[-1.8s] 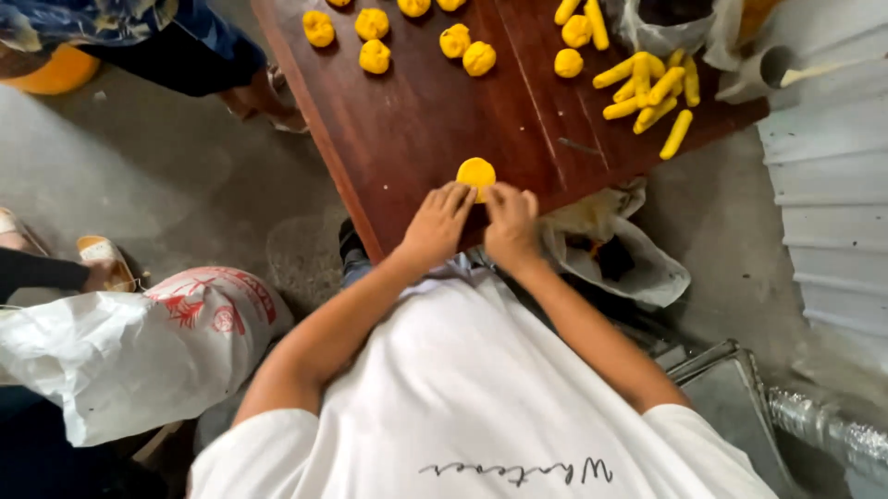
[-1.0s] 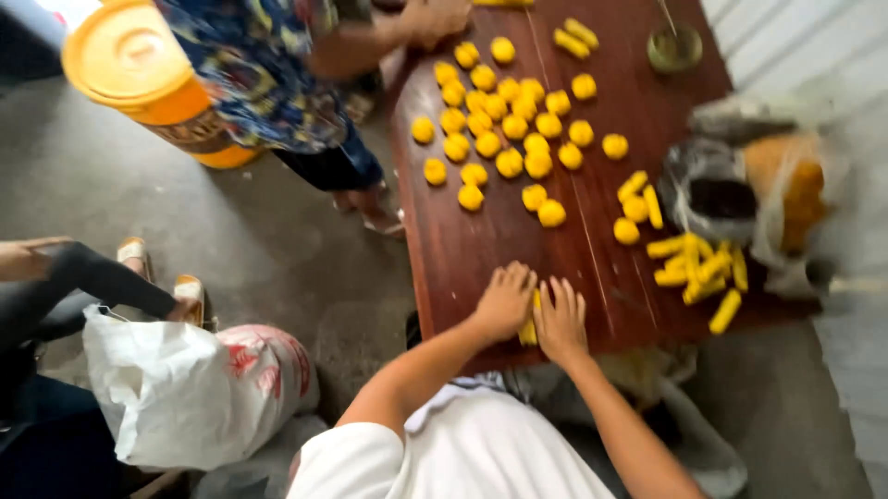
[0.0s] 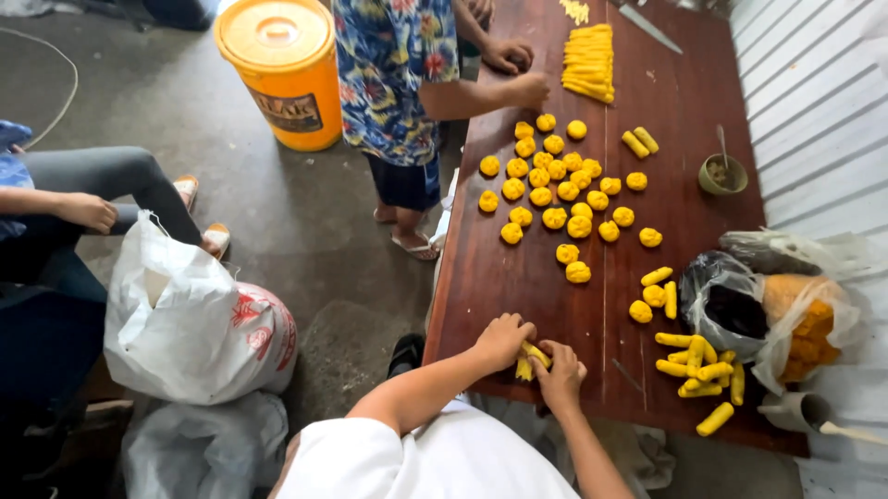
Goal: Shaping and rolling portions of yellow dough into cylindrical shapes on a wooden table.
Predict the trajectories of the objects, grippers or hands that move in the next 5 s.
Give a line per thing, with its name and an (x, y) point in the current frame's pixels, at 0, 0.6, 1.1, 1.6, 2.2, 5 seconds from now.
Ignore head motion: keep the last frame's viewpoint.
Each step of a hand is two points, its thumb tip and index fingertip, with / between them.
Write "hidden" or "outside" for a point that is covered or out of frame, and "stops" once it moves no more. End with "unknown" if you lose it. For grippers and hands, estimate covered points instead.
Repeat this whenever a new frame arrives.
yellow dough piece: (531, 360) (532, 357) (525, 351) (519, 346) (538, 319) hidden
left hand: (521, 349)/(526, 338) (524, 357)/(528, 340) (511, 307)/(518, 286) (513, 296)/(518, 280) (488, 285)/(493, 270) (463, 309)/(465, 304)
right hand: (531, 358)/(542, 342) (532, 362)/(547, 345) (507, 377)/(536, 358) (532, 354)/(549, 336) (500, 345)/(515, 330) unknown

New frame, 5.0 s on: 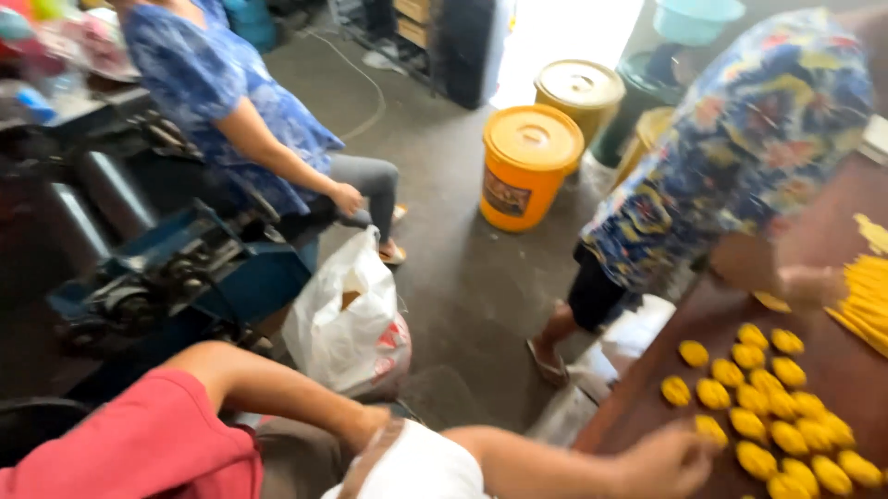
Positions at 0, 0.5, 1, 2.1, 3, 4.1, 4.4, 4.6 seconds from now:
yellow dough piece: hidden hidden hidden (647, 484) outside (618, 492) outside outside
left hand: (535, 416)/(538, 412) (625, 452)/(639, 442) outside/(641, 490) (594, 492)/(629, 484) outside (609, 493)/(626, 479) (623, 410)/(641, 391) (623, 395)/(639, 377)

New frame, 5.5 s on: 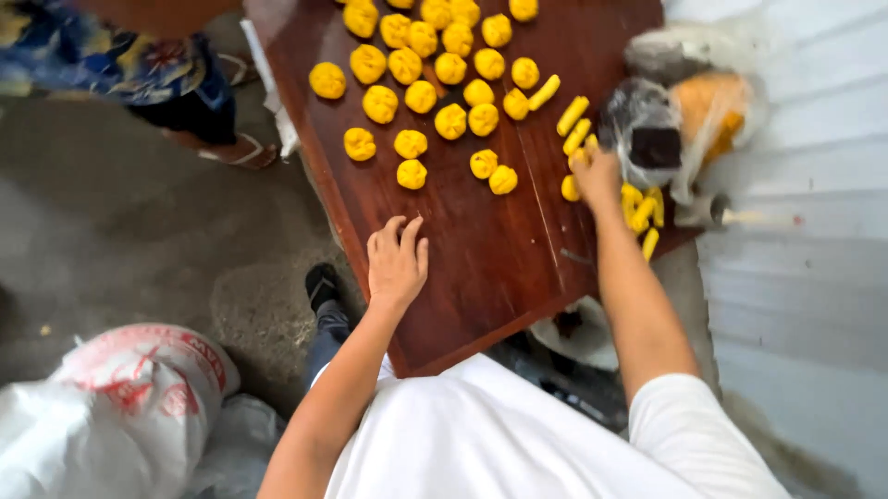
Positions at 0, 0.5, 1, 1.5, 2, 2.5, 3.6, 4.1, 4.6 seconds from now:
yellow dough piece: (579, 159) (560, 239) (518, 270) (498, 280) (479, 289) (479, 291) (469, 305) (474, 299) (488, 331)
left hand: (422, 241)/(415, 218) (421, 250)/(418, 231) (429, 245)/(428, 227) (426, 242)/(426, 220) (427, 246)/(424, 225) (464, 334)/(473, 308) (464, 293)/(466, 280) (458, 307)/(460, 290) (435, 252)/(430, 230)
right hand: (581, 152)/(588, 149) (553, 240)/(566, 230) (503, 275)/(518, 261) (459, 233)/(486, 204) (461, 233)/(478, 206) (487, 330)/(481, 304) (473, 293)/(479, 277) (473, 309)/(481, 289) (464, 352)/(484, 313)

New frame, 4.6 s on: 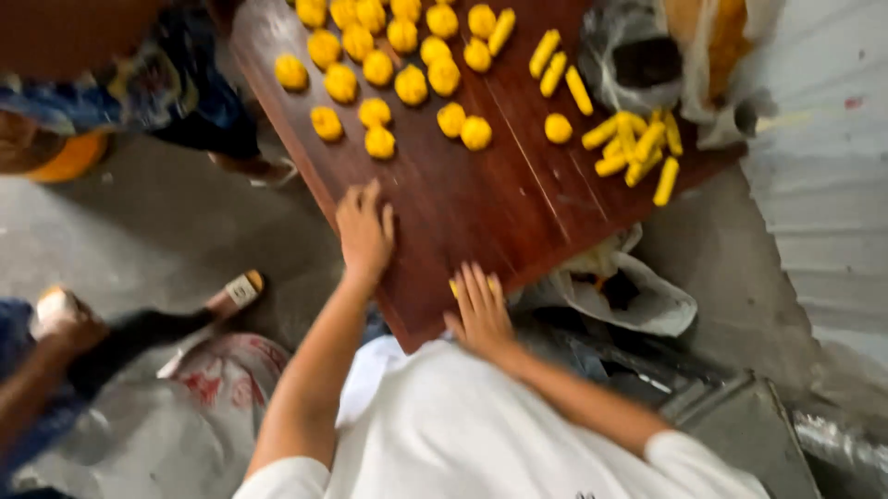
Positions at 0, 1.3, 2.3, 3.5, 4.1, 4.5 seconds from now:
yellow dough piece: (469, 287) outside (513, 36) stops
yellow dough piece: hidden hidden (503, 122) (482, 197) (498, 231) (500, 223)
left hand: (393, 208)/(382, 184) (397, 187)/(387, 164) (414, 190)/(407, 173) (423, 201)/(414, 184) (438, 212)/(430, 195) (448, 215)/(440, 197)
right hand: (447, 311)/(462, 268) (488, 9)/outside (501, 122)/(513, 114) (486, 208)/(479, 193) (469, 183)/(479, 148) (470, 169)/(483, 144)

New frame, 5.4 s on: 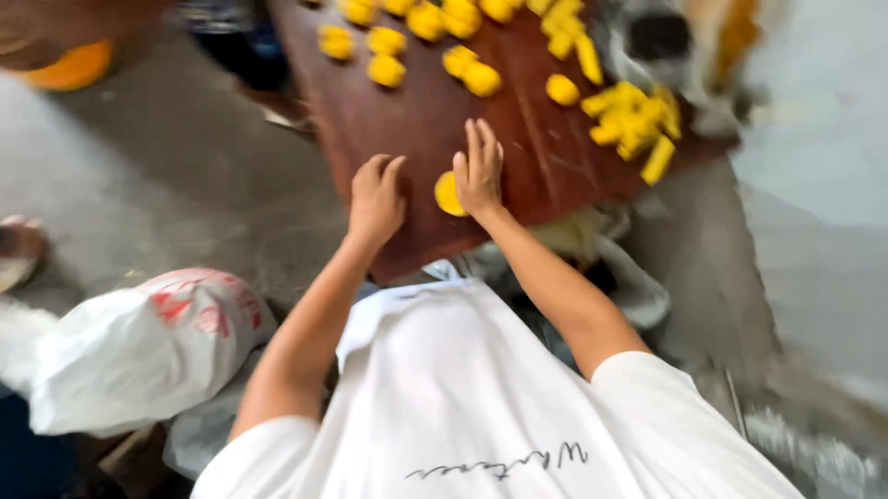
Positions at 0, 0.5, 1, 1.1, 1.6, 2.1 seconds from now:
yellow dough piece: (451, 194) (454, 196) (442, 207) (443, 213) (441, 206) (446, 195)
left hand: (405, 188)/(409, 163) (437, 250)/(445, 222) (436, 193)/(433, 172) (440, 195)/(437, 185) (430, 197)/(427, 178) (446, 215)/(432, 196)
right hand: (458, 162)/(468, 130) (463, 245)/(458, 223) (451, 191)/(449, 167) (449, 192)/(448, 176) (443, 202)/(447, 183) (447, 203)/(450, 185)

